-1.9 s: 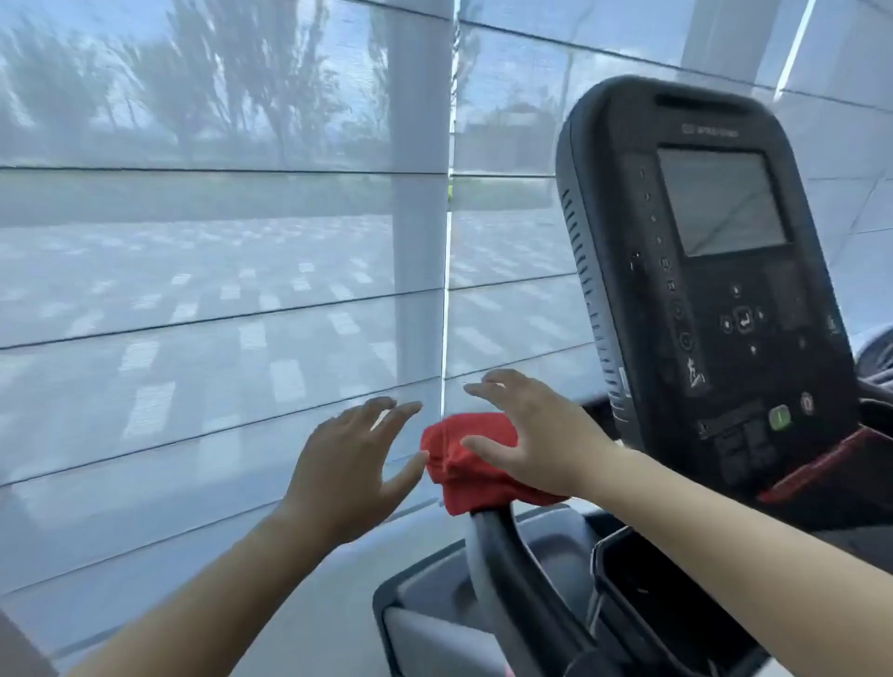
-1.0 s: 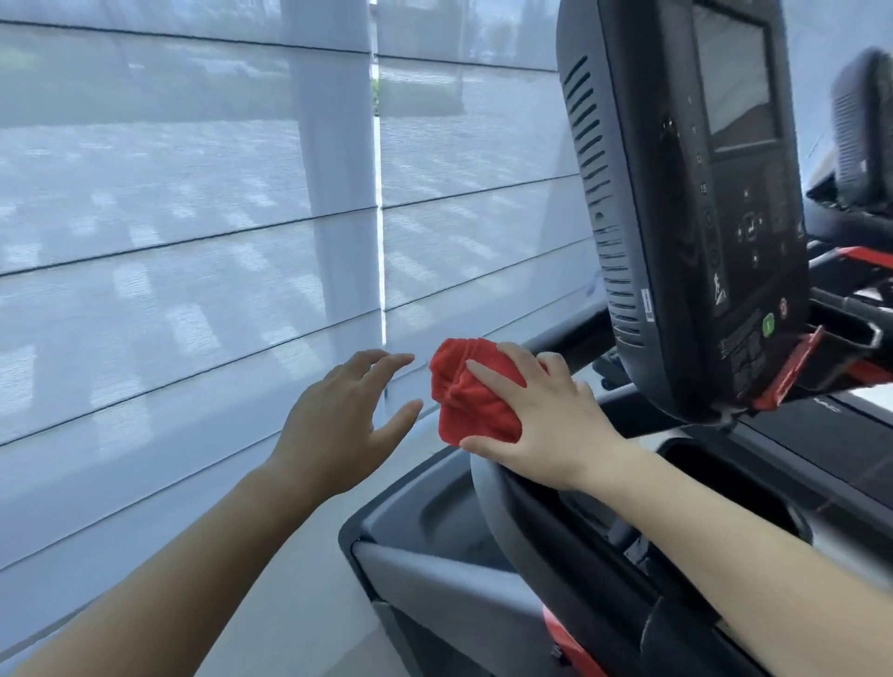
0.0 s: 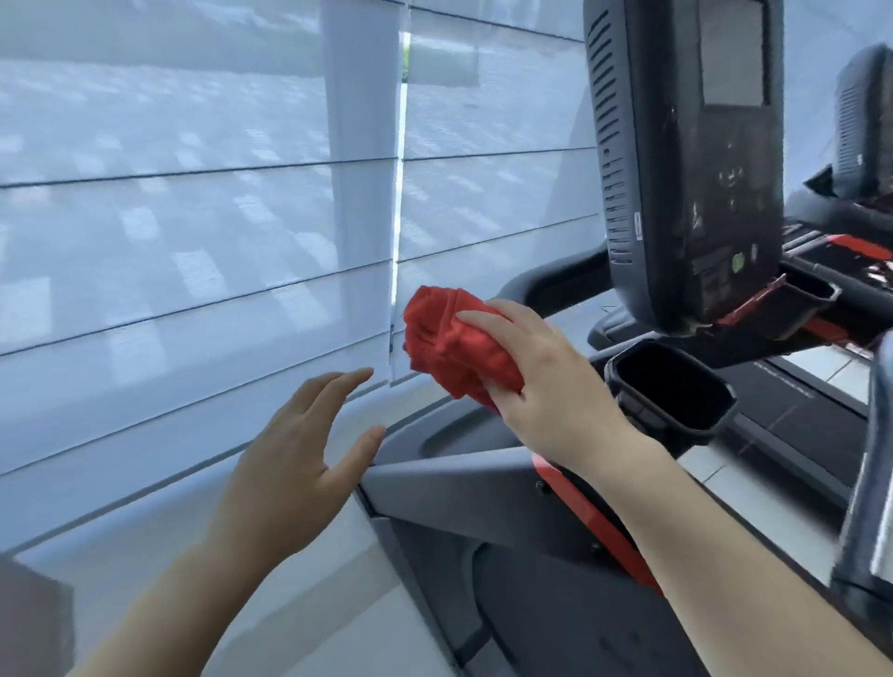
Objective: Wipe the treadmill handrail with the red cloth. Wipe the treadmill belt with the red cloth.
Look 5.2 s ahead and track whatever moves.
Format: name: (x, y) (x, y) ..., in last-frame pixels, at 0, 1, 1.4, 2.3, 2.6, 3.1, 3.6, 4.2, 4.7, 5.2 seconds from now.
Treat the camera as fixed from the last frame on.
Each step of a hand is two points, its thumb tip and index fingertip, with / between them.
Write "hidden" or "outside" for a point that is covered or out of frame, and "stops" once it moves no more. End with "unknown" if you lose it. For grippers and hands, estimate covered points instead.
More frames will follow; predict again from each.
red cloth: (462, 345) outside outside (529, 640) (526, 607) (523, 612) (520, 595) (507, 584) (506, 581) (508, 571)
left hand: (381, 431)/(377, 367) outside outside (499, 646)/(495, 622) (511, 626)/(509, 604) (484, 625)/(482, 603) (480, 587)/(481, 566) (479, 580)/(478, 555) (477, 580)/(477, 556) (483, 548)/(489, 524)
right hand: (482, 374)/(458, 313) outside outside (535, 644)/(530, 622) (531, 617)/(532, 596) (515, 630)/(513, 597) (504, 602)/(507, 575) (495, 593)/(501, 564) (494, 584)/(498, 558) (495, 568)/(508, 548)

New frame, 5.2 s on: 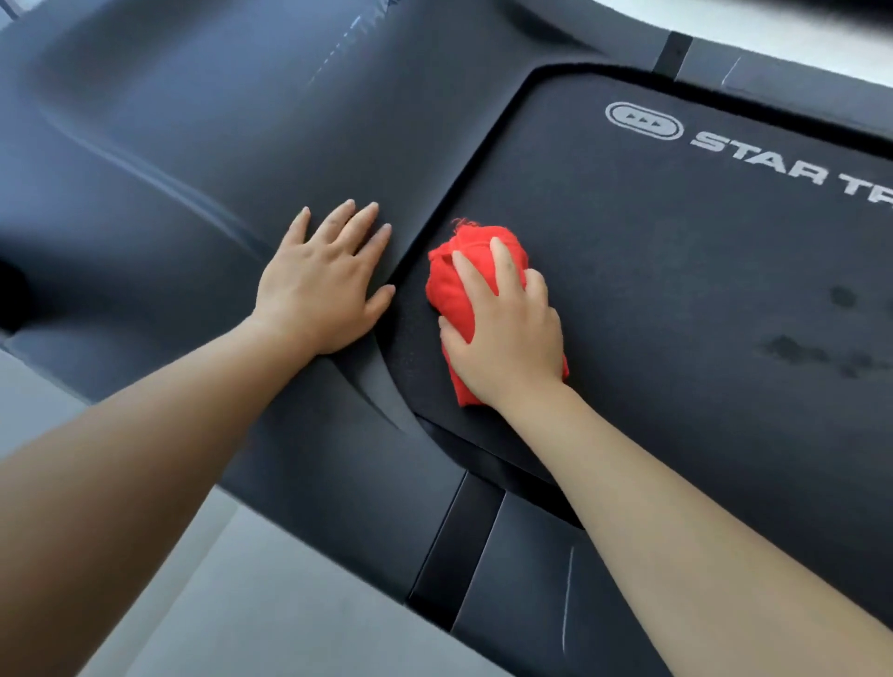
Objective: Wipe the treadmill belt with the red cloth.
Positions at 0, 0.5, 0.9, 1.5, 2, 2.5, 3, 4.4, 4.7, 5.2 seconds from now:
red cloth: (481, 304) (475, 291) (482, 284) (480, 298) (501, 246) (547, 160) (559, 134) (621, 272) (633, 262) (637, 232)
left hand: (391, 284)/(382, 219) (381, 295)/(379, 229) (385, 295)/(388, 227) (384, 273)/(397, 223) (444, 198)/(461, 157) (493, 141)/(503, 96) (494, 138)/(505, 94) (553, 247)/(562, 211) (552, 245)/(563, 210) (571, 215)/(581, 178)
right hand: (443, 317)/(458, 248) (441, 287)/(452, 229) (447, 296)/(458, 231) (438, 300)/(474, 239) (473, 235)/(505, 185) (524, 150)/(554, 107) (540, 123)/(567, 84) (602, 264)/(637, 212) (610, 255)/(645, 205) (621, 220)/(655, 175)

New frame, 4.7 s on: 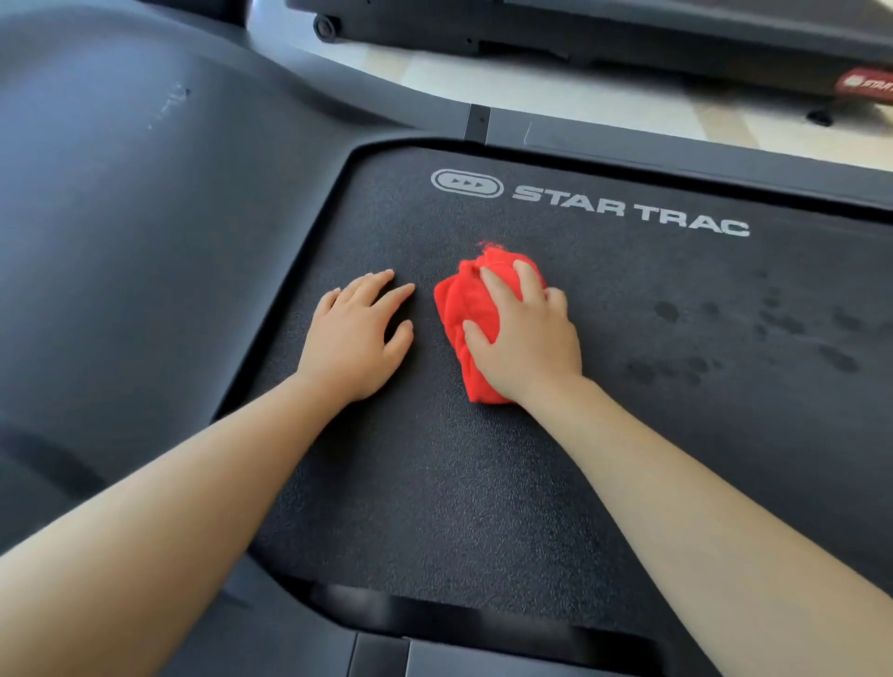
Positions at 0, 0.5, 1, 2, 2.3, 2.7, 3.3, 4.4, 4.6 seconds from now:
red cloth: (488, 321) (485, 290) (467, 210) (540, 352) (537, 327) (560, 439) (560, 399) (617, 374) (614, 372)
left hand: (406, 321)/(409, 282) (420, 285)/(421, 247) (415, 220)/(409, 192) (456, 291)/(439, 249) (474, 378)/(466, 325) (476, 436)/(470, 374) (473, 437)/(472, 376) (527, 417)/(519, 355) (537, 361)/(532, 316)
right hand: (465, 320)/(483, 265) (467, 282)/(486, 235) (455, 200)/(468, 160) (522, 352)/(536, 294) (524, 322)/(538, 271) (545, 450)/(556, 374) (543, 404)/(560, 336) (593, 375)/(623, 315) (590, 383)/(612, 313)

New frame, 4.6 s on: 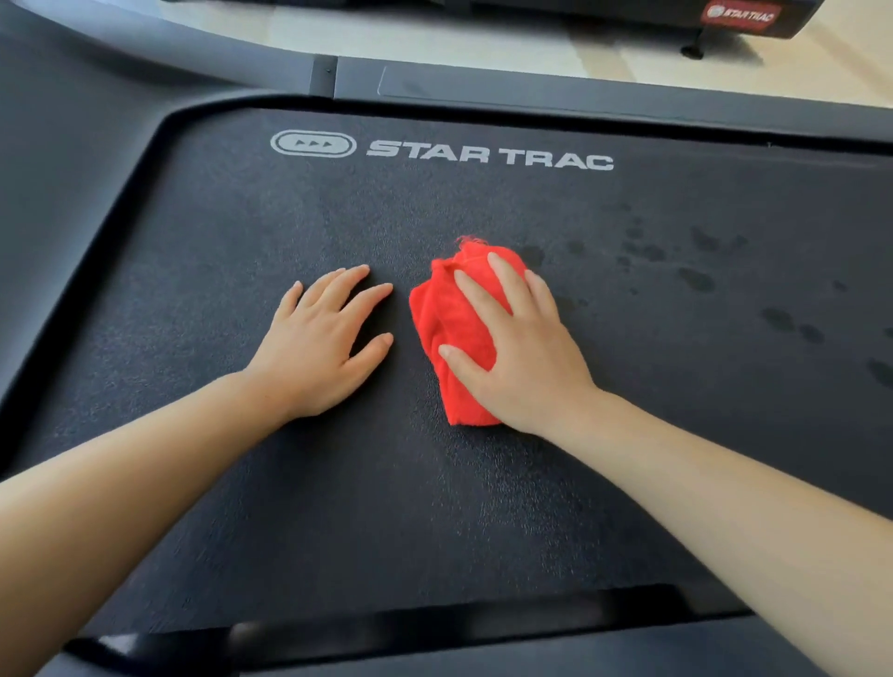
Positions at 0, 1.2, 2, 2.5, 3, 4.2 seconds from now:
red cloth: (469, 328) (395, 146) (494, 235) (571, 355) (605, 421) (570, 267)
left hand: (389, 330)/(386, 282) (379, 211)/(353, 173) (415, 277)/(391, 235) (500, 424)/(469, 368) (501, 427)/(468, 367) (503, 265)/(483, 230)
right hand: (444, 344)/(461, 266) (377, 148)/(380, 103) (485, 243)/(483, 197) (565, 377)/(545, 306) (603, 452)/(574, 378) (549, 276)/(554, 214)

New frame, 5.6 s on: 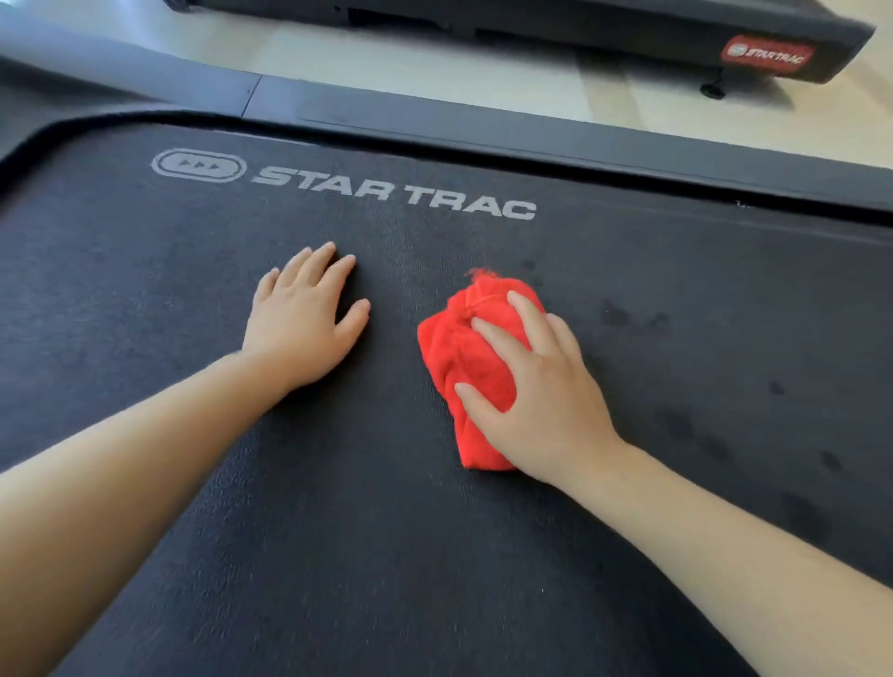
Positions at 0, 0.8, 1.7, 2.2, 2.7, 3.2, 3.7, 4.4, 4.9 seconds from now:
red cloth: (481, 366) (499, 443) (527, 364) (496, 295) (461, 205) (486, 273) (545, 329) (579, 500) (584, 387)
left hand: (362, 301)/(347, 255) (398, 493)/(387, 411) (418, 478)/(408, 393) (430, 309)/(422, 258) (421, 255)/(407, 213) (418, 260)/(403, 222) (453, 391)/(451, 337) (448, 390)/(449, 335) (476, 386)/(478, 333)
right hand: (457, 382)/(471, 315) (477, 469)/(487, 384) (505, 371)/(528, 307) (475, 298)/(491, 237) (444, 202)/(459, 156) (470, 278)/(482, 223) (532, 330)/(554, 272) (556, 523)/(585, 432) (567, 391)/(593, 323)

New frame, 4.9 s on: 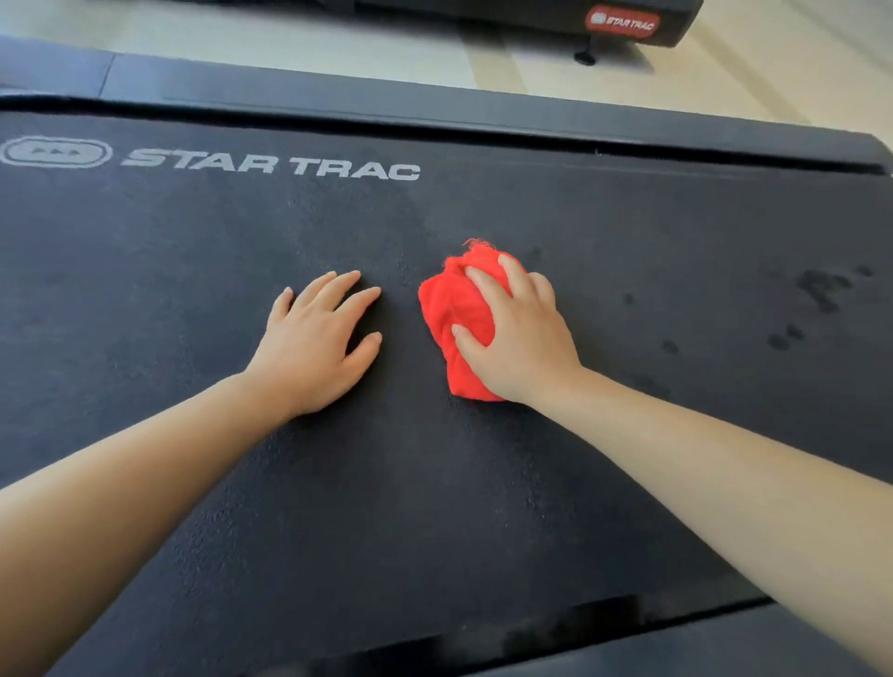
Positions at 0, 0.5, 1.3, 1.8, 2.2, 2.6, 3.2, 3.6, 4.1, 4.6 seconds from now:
red cloth: (470, 318) (443, 227) (431, 187) (521, 303) (500, 264) (558, 381) (553, 341) (630, 384) (592, 300) (589, 321)
left hand: (376, 332)/(374, 286) (405, 248)/(388, 208) (407, 246)/(391, 208) (401, 252)/(389, 212) (465, 353)/(435, 303) (463, 364)/(435, 313) (473, 374)/(454, 318) (562, 392)/(548, 343) (568, 394)/(549, 347) (511, 317)/(486, 275)
right hand: (456, 323)/(471, 262) (431, 229)/(438, 178) (418, 191)/(423, 149) (512, 313)/(512, 259) (489, 272)/(492, 221) (543, 401)/(540, 333) (545, 351)/(543, 292) (627, 396)/(618, 334) (587, 303)/(586, 254) (582, 330)/(576, 273)

